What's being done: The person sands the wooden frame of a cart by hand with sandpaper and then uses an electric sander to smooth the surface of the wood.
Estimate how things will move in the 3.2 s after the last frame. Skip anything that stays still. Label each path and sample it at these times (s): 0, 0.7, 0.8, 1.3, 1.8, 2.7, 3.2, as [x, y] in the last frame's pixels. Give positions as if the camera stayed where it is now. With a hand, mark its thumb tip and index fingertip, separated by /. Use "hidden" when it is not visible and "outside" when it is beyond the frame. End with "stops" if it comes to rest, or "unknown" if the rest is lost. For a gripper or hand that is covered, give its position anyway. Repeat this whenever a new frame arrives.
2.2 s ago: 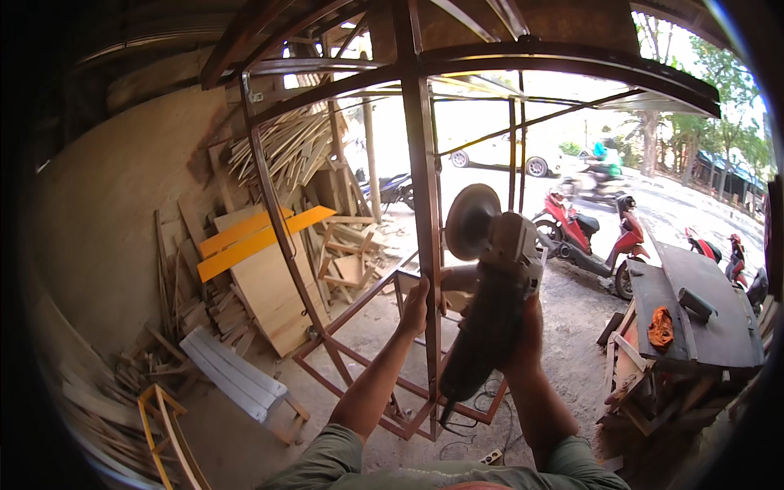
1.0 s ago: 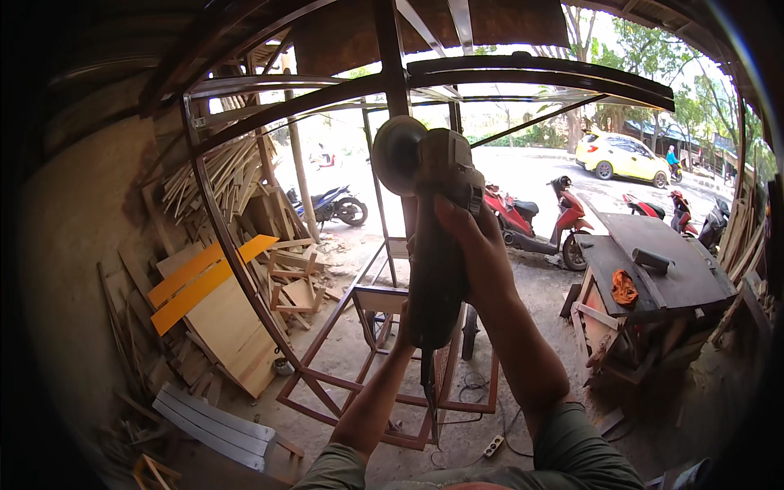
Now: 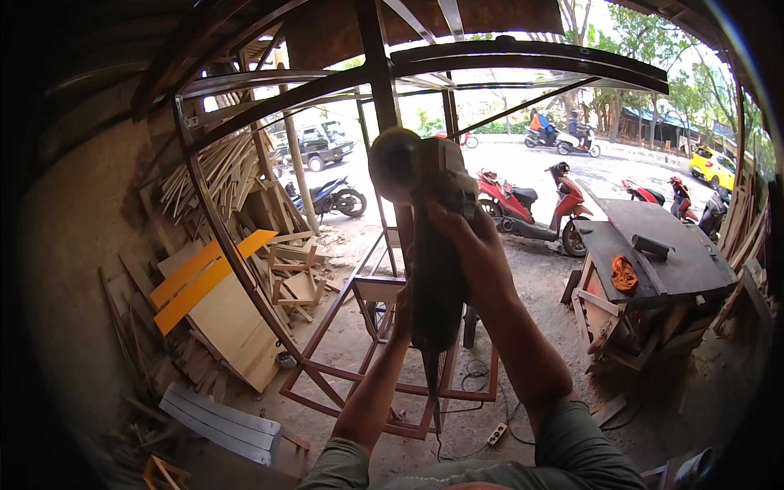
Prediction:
electric angle grinder with sanding disc: [437, 228] [440, 252] [439, 241] [425, 211] [424, 209] [507, 333] [543, 379]
gray sandpaper sheet: hidden hidden hidden hidden hidden [357, 252] [327, 100]
left hand: [414, 281]/[428, 274] [417, 286]/[425, 287] [424, 286]/[430, 280] [405, 279]/[416, 266] [417, 289]/[426, 282] [335, 270]/[334, 255] [390, 143]/[314, 82]
right hand: [434, 210]/[429, 194] [459, 254]/[444, 228] [461, 242]/[444, 216] [433, 193]/[420, 180] [445, 186]/[424, 180] [538, 323]/[512, 317] [563, 365]/[545, 369]

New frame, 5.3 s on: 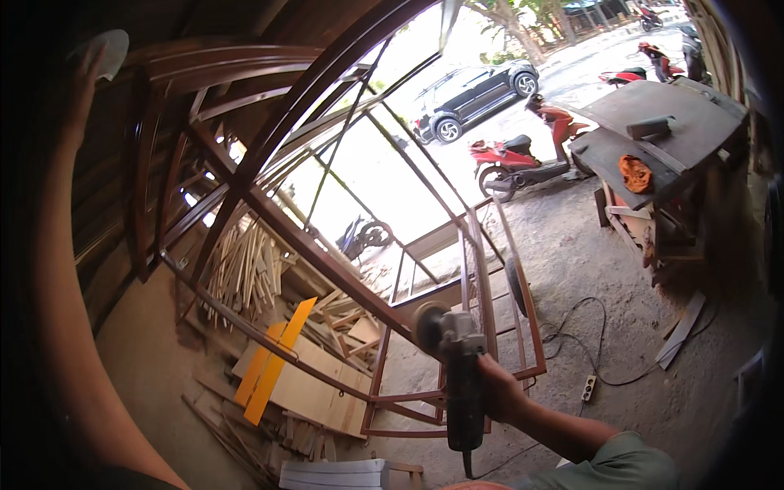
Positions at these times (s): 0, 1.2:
electric angle grinder with sanding disc: [461, 371] [310, 279]
right hand: [485, 353]/[459, 352] [346, 229]/[297, 242]

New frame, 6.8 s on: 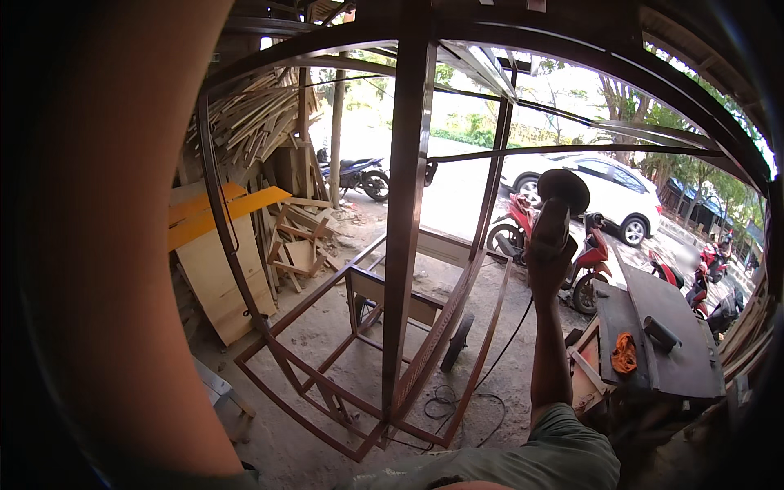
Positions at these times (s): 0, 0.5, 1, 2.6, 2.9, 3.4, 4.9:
electric angle grinder with sanding disc: [554, 220] [545, 263] [543, 304] [535, 167] [537, 138] [518, 130] [543, 157]
right hand: [527, 242]/[553, 223] [542, 262]/[542, 256] [556, 291]/[545, 288] [546, 181]/[532, 157] [545, 144]/[521, 117] [518, 137]/[496, 107] [562, 115]/[521, 80]

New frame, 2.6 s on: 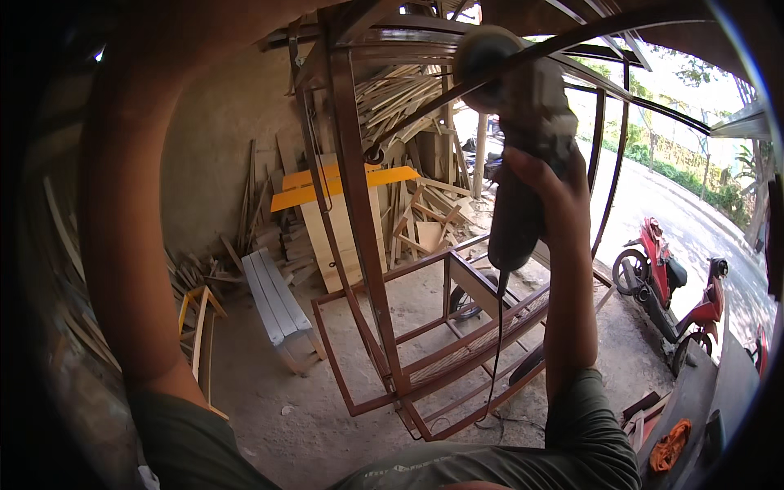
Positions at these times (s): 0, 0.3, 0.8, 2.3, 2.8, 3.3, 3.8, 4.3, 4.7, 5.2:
electric angle grinder with sanding disc: [527, 147] [491, 106] [465, 101] [474, 125] [465, 117] [485, 122] [582, 297] [577, 403] [589, 444] [582, 436]
gray sandpaper sheet: hidden hidden hidden hidden hidden hidden hidden outside [303, 5] [407, 414]
left hand: [445, 24]/outside [450, 6]/outside outside unknown
right hand: [530, 163]/[537, 137] [474, 109]/[484, 86] [429, 107]/[454, 82] [426, 69]/[439, 47] [428, 85]/[442, 61] [452, 91]/[464, 71] [604, 273]/[588, 256] [613, 393]/[590, 380] [616, 435]/[596, 428] [593, 425]/[591, 417]

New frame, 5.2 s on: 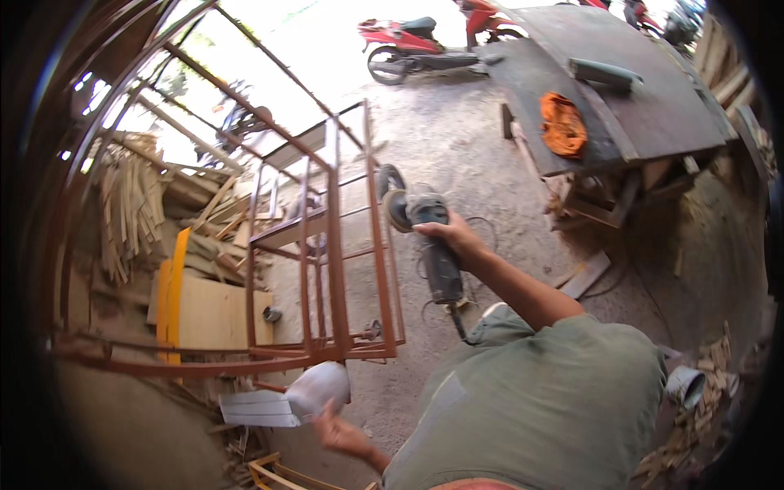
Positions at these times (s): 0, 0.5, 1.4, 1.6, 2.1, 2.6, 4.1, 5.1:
electric angle grinder with sanding disc: [432, 239] [492, 158] [521, 128] [528, 90] [548, 86] [550, 90] hidden hidden
gray sandpaper sheet: [318, 390] [524, 239] [494, 174] [435, 215] [414, 367] [436, 331] [203, 198] [143, 64]
left hand: [329, 409]/[326, 398] [495, 223]/[505, 228] [494, 174]/[485, 176] [419, 219]/[417, 221] [393, 372]/[397, 376] [420, 345]/[423, 349] [185, 193]/[176, 178] [68, 179]/[60, 174]
right hand: [420, 228]/[422, 216] [491, 154]/[485, 141] [521, 138]/[519, 139] [528, 97]/[524, 101] [539, 86]/[546, 94] [540, 96]/[557, 103] [216, 204]/[195, 209] [120, 82]/[135, 70]

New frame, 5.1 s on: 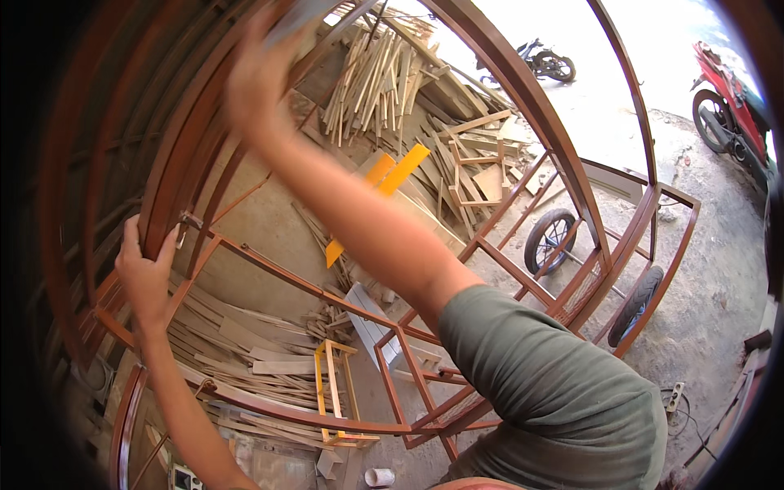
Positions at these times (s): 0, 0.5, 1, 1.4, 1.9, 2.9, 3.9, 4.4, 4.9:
gray sandpaper sheet: [300, 16] [250, 77] [213, 140] [160, 283] [163, 297] [168, 317] [168, 291] [197, 201] [245, 115]
left hand: [166, 231]/[152, 219] [164, 233]/[150, 223] [175, 230]/[154, 208] [103, 288]/[113, 270] [110, 282]/[131, 301] [108, 277]/[133, 295] [115, 286]/[124, 262] [165, 258]/[141, 244] [162, 254]/[139, 251]
right hand: [229, 70]/[278, 28] [269, 7]/outside [195, 117]/[241, 89] [127, 280]/[130, 262] [141, 274]/[116, 287] [141, 310]/[127, 291] [150, 266]/[171, 221] [237, 62]/[261, 31] [275, 18]/outside

